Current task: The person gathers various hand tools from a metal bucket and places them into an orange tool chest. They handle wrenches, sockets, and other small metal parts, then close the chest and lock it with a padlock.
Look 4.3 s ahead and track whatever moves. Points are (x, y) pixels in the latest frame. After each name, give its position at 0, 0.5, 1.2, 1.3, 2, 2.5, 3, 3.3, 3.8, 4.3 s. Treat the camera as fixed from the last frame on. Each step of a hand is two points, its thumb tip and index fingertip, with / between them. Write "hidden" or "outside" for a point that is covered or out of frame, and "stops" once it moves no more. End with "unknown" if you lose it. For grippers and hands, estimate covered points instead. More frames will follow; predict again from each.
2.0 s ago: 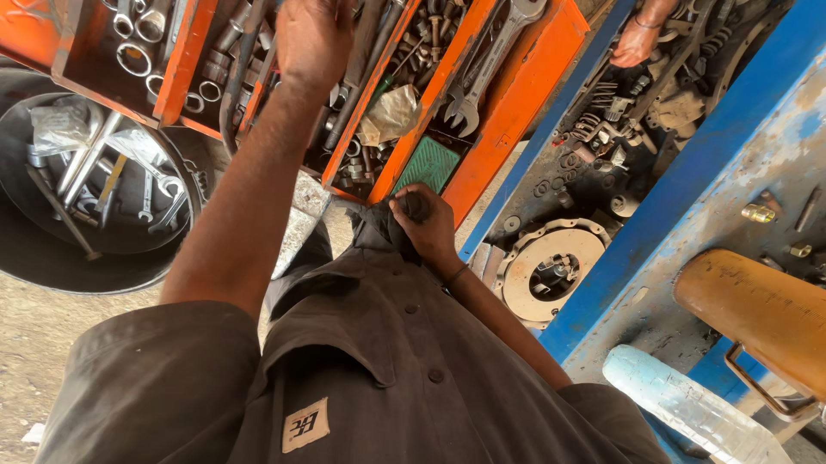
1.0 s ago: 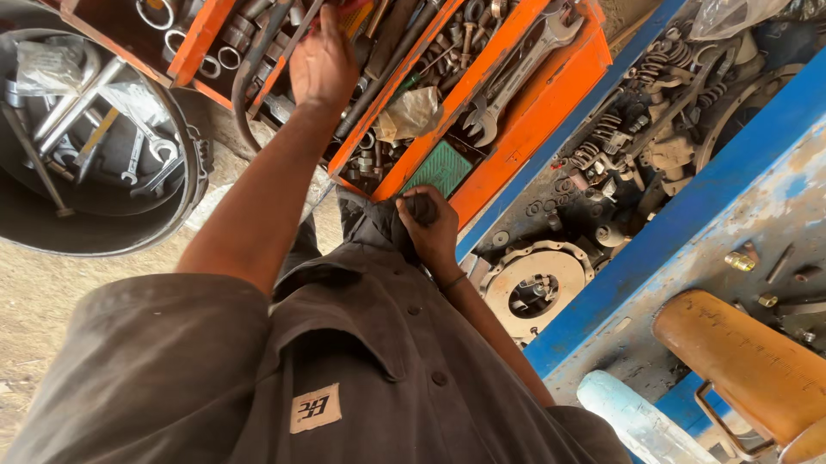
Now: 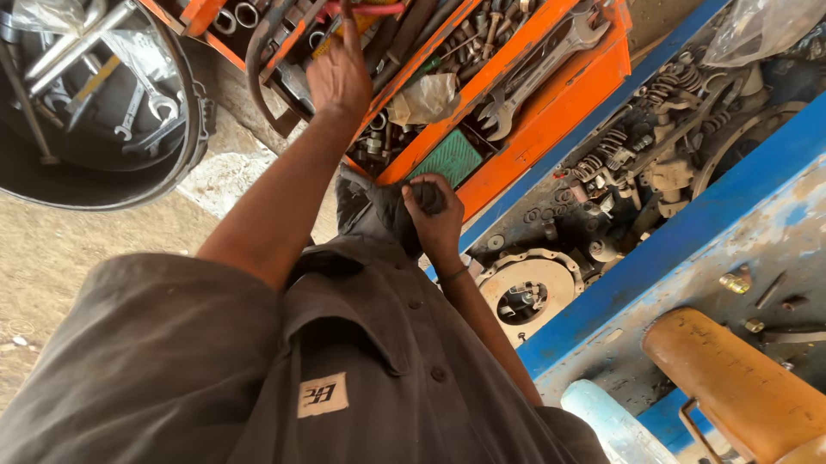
black rag: (387, 213) (383, 224) (386, 237) (384, 235) (375, 236) (416, 207) (459, 218) (453, 220) (433, 226) (440, 244)
long dark steel rod: (26, 110) (26, 110) (26, 110) (26, 110) (43, 108) (392, 246) hidden hidden hidden hidden
left hand: (341, 63)/(339, 3) (347, 53)/(347, 4) (239, 190)/(232, 180) (152, 173)/(141, 173) (93, 137)/(87, 125) (350, 234)/(357, 216) (464, 83)/(462, 66) (443, 89)/(447, 71) (294, 167)/(300, 152) (145, 101)/(125, 75)
right hand: (403, 189)/(413, 187) (401, 195)/(411, 191) (389, 210)/(399, 207) (392, 206)/(402, 207) (411, 192)/(410, 188) (477, 173)/(470, 170) (490, 194)/(486, 196) (476, 201)/(474, 202) (456, 200)/(457, 202) (468, 224)/(478, 216)

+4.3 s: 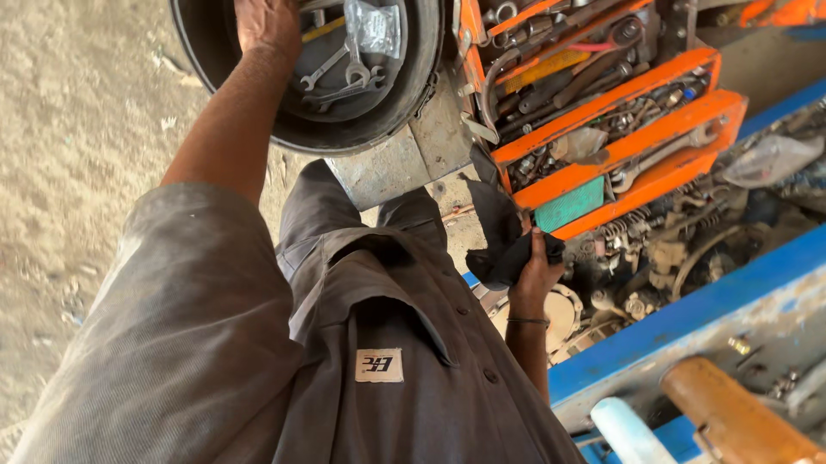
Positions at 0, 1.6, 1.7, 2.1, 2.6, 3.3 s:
black rag: (501, 242) hidden hidden (565, 244) (552, 278) (516, 257)
pair of chrome socket bars: hidden (403, 96) (401, 94) (459, 80) (544, 23) (515, 16)
curved metal toolbox handle: (555, 45) hidden hidden (600, 110) stops
left hand: (285, 25)/outside (368, 152)/(357, 148) (364, 149)/(351, 141) (411, 133)/(397, 118) (485, 56)/(504, 23) (366, 99)/(360, 101)

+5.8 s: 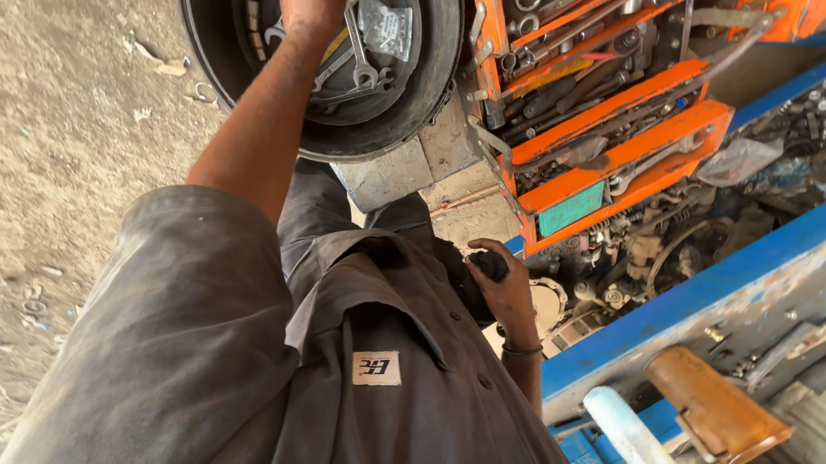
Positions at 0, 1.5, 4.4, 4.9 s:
black rag: (467, 277) (544, 172) stops
clear plastic bag of metal parts: hidden outside (446, 60) (465, 62)
right hand: (467, 263)/(472, 248) (432, 57)/(435, 46) (470, 42)/(460, 51) (501, 59)/(494, 71)

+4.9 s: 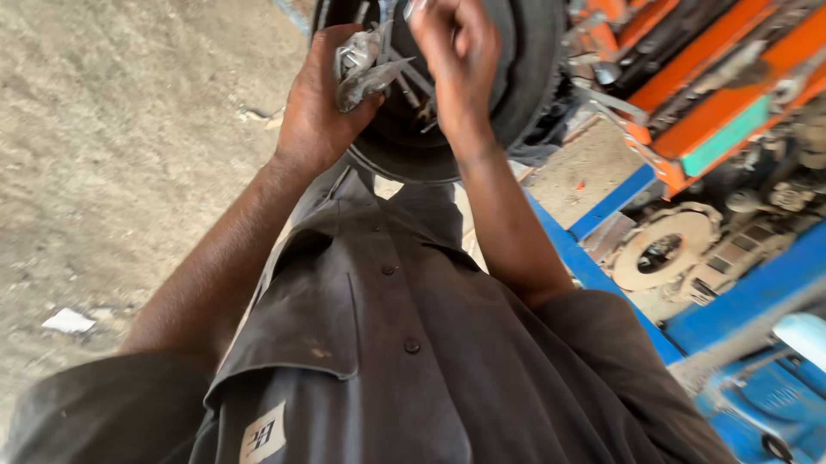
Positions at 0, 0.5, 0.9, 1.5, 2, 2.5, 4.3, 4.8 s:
clear plastic bag of metal parts: (366, 67) (426, 106) (414, 122) (412, 153) (390, 136) (289, 156) hidden hidden
left hand: (382, 97)/(359, 27) (434, 134)/(420, 70) (419, 154)/(400, 94) (430, 176)/(410, 112) (405, 171)/(385, 108) (306, 180)/(276, 129) (265, 5)/(265, 2) unknown
right hand: (429, 23)/(429, 39) (533, 104)/(537, 81) (480, 142)/(483, 123) (411, 143)/(416, 133) (400, 153)/(403, 117) (303, 159)/(293, 134) (391, 105)/(398, 114) (400, 106)/(408, 110)

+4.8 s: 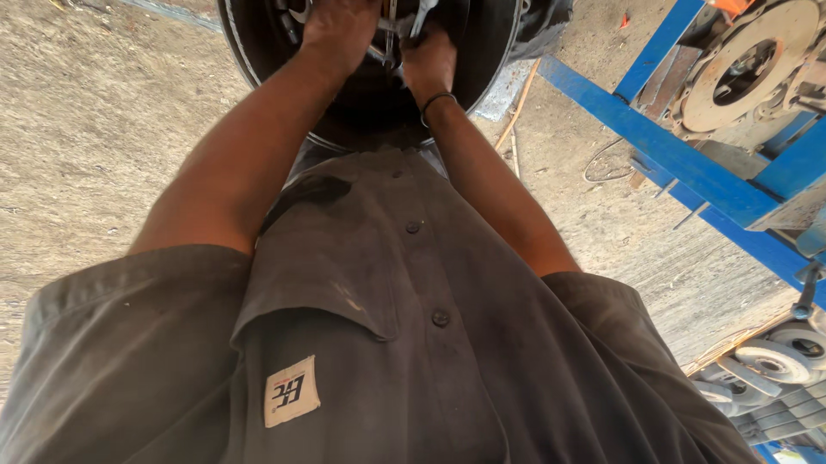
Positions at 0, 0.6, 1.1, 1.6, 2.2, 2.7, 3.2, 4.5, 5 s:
bunch of large steel wrenches: hidden hidden (313, 5) outside outside (254, 53) (328, 142) outside outside
bunch of small steel wrenches: (413, 19) (399, 25) (401, 19) outside outside (405, 90) (419, 162) outside outside
right hand: (404, 40)/(414, 42) (400, 40)/(416, 35) (389, 31)/(408, 26) (401, 28)/(414, 34) (393, 46)/(401, 48) (407, 94)/(374, 63) (423, 137)/(385, 104) (520, 17)/(512, 11) outside

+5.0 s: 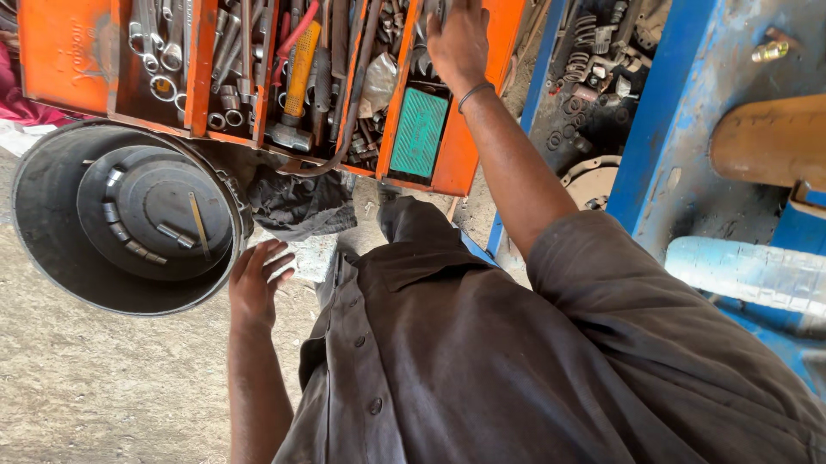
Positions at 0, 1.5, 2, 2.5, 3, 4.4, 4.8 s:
bunch of large steel wrenches: (432, 15) (312, 126) (312, 126) hidden hidden hidden hidden
bunch of small steel wrenches: (436, 15) (306, 124) (306, 124) hidden hidden hidden hidden
long chrome socket: (177, 236) (177, 236) (177, 269) (178, 305) (120, 357) (134, 370) (136, 367)
short chrome socket: (114, 179) (114, 179) hidden hidden hidden (159, 352) (164, 355)
short chrome socket: (110, 213) (110, 213) hidden hidden hidden hidden (176, 238)
left hand: (261, 244)/(275, 241) (186, 332)/(191, 330) (181, 263)/(119, 254) (153, 288)/(152, 281) (83, 336)/(109, 325) (131, 347)/(131, 345) (137, 348)/(133, 343)
right hand: (432, 21)/outside (306, 119)/(311, 116) (216, 337)/(218, 332) (147, 271)/(155, 261) unknown

